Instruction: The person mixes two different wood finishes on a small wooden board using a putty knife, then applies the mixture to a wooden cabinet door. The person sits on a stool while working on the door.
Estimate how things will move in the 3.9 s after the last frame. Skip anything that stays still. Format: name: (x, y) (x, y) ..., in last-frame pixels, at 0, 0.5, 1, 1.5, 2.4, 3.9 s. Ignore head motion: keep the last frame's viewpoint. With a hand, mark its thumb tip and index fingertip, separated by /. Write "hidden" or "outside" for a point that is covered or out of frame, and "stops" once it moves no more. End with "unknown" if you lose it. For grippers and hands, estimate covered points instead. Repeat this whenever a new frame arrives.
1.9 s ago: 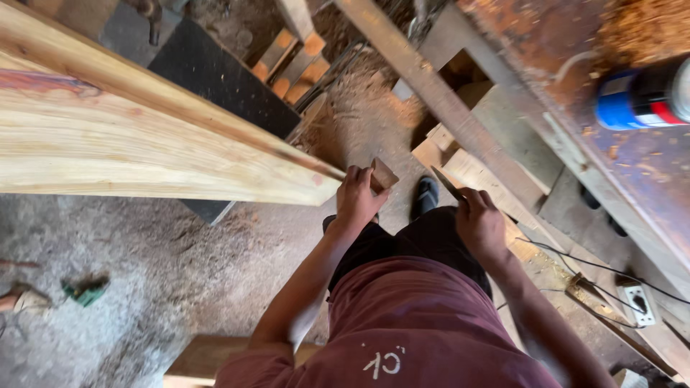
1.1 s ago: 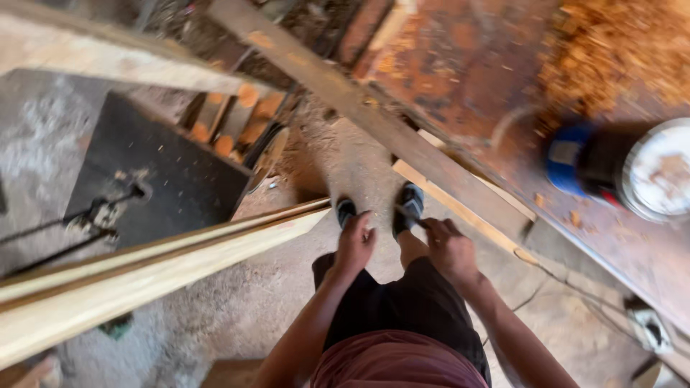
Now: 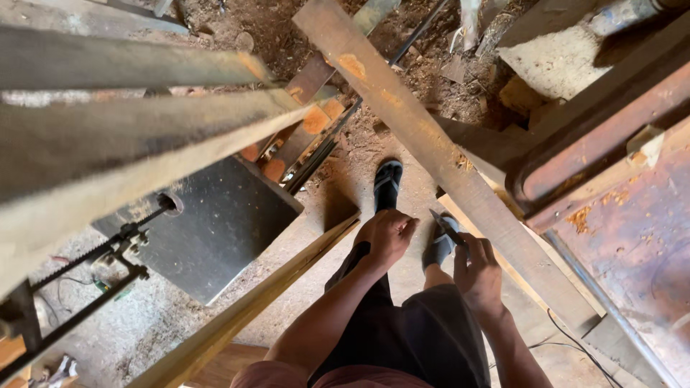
narrow metal putty knife: (448, 230) (453, 305) (377, 386) outside outside outside
left hand: (415, 223)/(412, 222) (413, 301)/(407, 289) outside/(357, 374) outside outside outside
right hand: (461, 248)/(462, 235) (470, 319)/(467, 309) outside/(390, 386) outside outside outside

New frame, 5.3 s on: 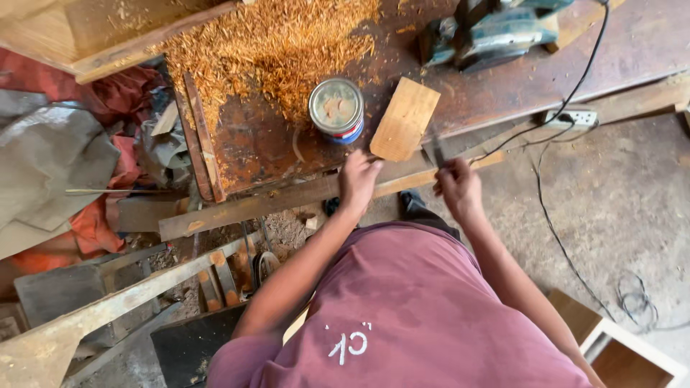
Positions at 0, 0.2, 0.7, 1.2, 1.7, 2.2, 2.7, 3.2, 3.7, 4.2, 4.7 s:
narrow metal putty knife: (438, 151) (444, 148) (396, 116) (375, 131) (377, 95) (388, 101) (404, 108) (349, 115) (342, 109) (355, 109) (369, 109)
small flat wooden mixing board: (405, 119) (416, 113) (384, 131) (363, 137) stops
blue-labelled tin can: (339, 113) (339, 113) (331, 125) (325, 125) (319, 122) (309, 122) (303, 114) (319, 117) (324, 113) stops
round metal lid with orange stains: (335, 105) (335, 105) (327, 113) (317, 114) (311, 109) (258, 128) (255, 155) stops
left hand: (379, 162)/(368, 154) (361, 153)/(325, 119) (340, 151)/(322, 90) (334, 146)/(305, 89) (327, 140)/(298, 81) (288, 129)/(233, 115) (337, 134)/(275, 111) (341, 145)/(313, 90) (337, 143)/(316, 85) (336, 145)/(320, 86) (336, 142)/(311, 89)
right hand: (444, 171)/(441, 169) (454, 161)/(456, 158) (413, 127)/(414, 120) (393, 134)/(390, 127) (393, 112)/(396, 105) (400, 112)/(400, 106) (422, 122)/(417, 112) (378, 126)/(366, 111) (354, 119)/(355, 105) (352, 116)/(351, 102) (390, 108)/(379, 102)

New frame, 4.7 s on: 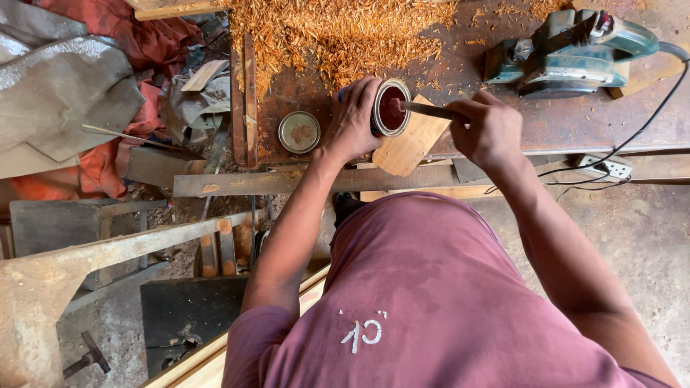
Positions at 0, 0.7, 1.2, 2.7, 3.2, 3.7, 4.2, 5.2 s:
narrow metal putty knife: (433, 111) (448, 135) (446, 142) hidden (415, 84) (460, 130) (449, 136) (446, 130)
blue-labelled tin can: (379, 107) (352, 91) (351, 87) (388, 81) (389, 85) (385, 89) stops
round metal lid with orange stains: (299, 131) (299, 131) (299, 131) (299, 131) (299, 131) (299, 131) (302, 127) (381, 80)
left hand: (383, 138)/(378, 78) (368, 117)/(327, 79) (419, 168)/(390, 121) (404, 106)/(389, 52) (407, 104)/(383, 59) (345, 135)/(303, 102) (335, 142)/(290, 106) (394, 114)/(364, 45)
right hand: (455, 114)/(446, 107) (468, 150)/(459, 138) (468, 156)/(458, 147) (415, 89)/(416, 67) (442, 78)/(431, 79) (485, 144)/(473, 130) (470, 144)/(457, 139) (471, 141)/(453, 130)

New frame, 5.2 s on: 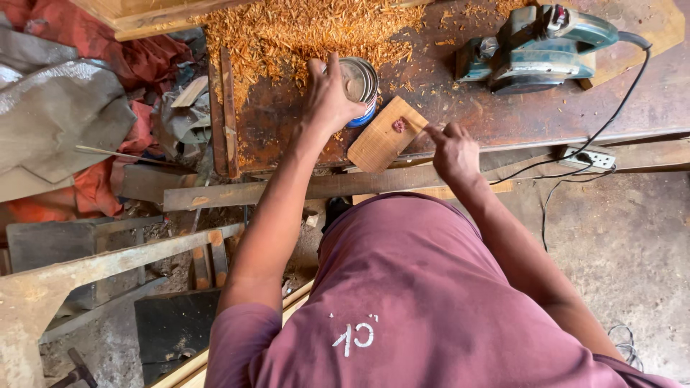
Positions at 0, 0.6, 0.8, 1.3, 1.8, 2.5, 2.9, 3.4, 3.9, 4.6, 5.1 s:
narrow metal putty knife: (422, 128) (455, 99) (453, 97) (448, 101) (449, 100) (393, 111) (381, 119) (336, 135) (330, 140) (322, 145) (328, 149)
yellow-labelled tin can: hidden hidden hidden hidden outside (302, 114) (302, 114) (312, 133) (313, 137) (315, 140) (321, 142)
plain round metal lid: hidden hidden hidden hidden outside (241, 132) (270, 138) stops
left hand: (366, 115)/(331, 49) (390, 96)/(365, 29) outside unknown
right hand: (446, 137)/(428, 128) (467, 117)/(468, 107) (465, 113)/(468, 108) (461, 120)/(467, 113) (464, 112)/(467, 106) (409, 122)/(407, 118) (401, 130)/(397, 120) (367, 149)/(351, 127) (332, 161)/(332, 150) (336, 158)/(333, 149) (341, 159)/(335, 156)

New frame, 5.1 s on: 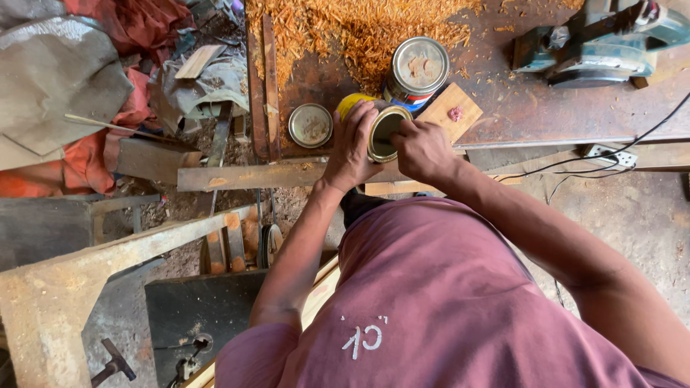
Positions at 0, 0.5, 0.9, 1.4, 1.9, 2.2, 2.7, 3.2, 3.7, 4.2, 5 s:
narrow metal putty knife: (388, 138) (431, 132) (441, 137) (448, 141) (492, 127) (481, 123) (489, 122) (438, 139) hidden hidden (441, 161)
yellow-labelled tin can: (378, 129) (382, 130) (394, 128) (404, 131) (409, 129) (411, 131) (414, 134) (409, 143) (400, 145) (404, 148) (413, 147)
left hand: (386, 163)/(375, 113) (399, 156)/(366, 111) (409, 153)/(376, 106) (419, 156)/(390, 109) (422, 153)/(393, 107) (425, 153)/(398, 107) (423, 157)/(406, 108) (416, 169)/(405, 118) (413, 169)/(404, 122) (413, 175)/(406, 125) (424, 168)/(409, 122)
right hand: (402, 150)/(395, 146) (460, 139)/(452, 130) (468, 155)/(454, 139) (473, 153)/(467, 138) (509, 140)/(501, 130) (500, 136)/(489, 128) (510, 139)/(489, 127) (472, 151)/(460, 132) (425, 161)/(424, 149) (428, 164)/(427, 153) (461, 159)/(448, 156)

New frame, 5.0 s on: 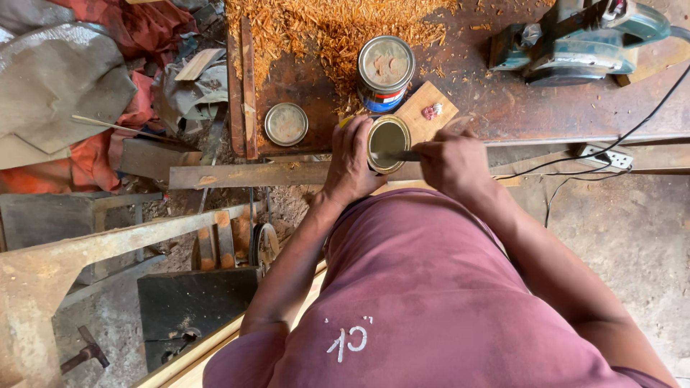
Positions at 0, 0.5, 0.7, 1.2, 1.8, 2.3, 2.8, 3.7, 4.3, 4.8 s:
narrow metal putty knife: (403, 156) (462, 129) (495, 123) (474, 119) (464, 122) (462, 118) (461, 122) (473, 164) (424, 291) outside
small flat wooden mixing board: (423, 116) (423, 116) (423, 116) (423, 116) (423, 116) (423, 116) (423, 116) (438, 179) (409, 316) outside
yellow-labelled tin can: (382, 143) (391, 129) (398, 133) (369, 124) (333, 107) stops
plain round metal lid: (286, 124) (286, 124) (286, 124) (286, 124) (286, 122) (278, 97) (331, 90) hidden hidden hidden
left hand: (390, 164)/(368, 117) (399, 156)/(375, 106) (409, 155)/(384, 107) (384, 150)/(345, 106) (314, 141)/(264, 113) (308, 115)/(252, 78) (350, 124)/(317, 58) (447, 210)/(407, 188) (440, 315)/(392, 343) outside
right hand: (423, 155)/(411, 152) (496, 138)/(486, 125) (529, 131)/(520, 115) (496, 120)/(490, 113) (480, 133)/(473, 124) (481, 139)/(471, 126) (475, 136)/(468, 125) (496, 167)/(478, 161) (444, 284)/(443, 291) outside

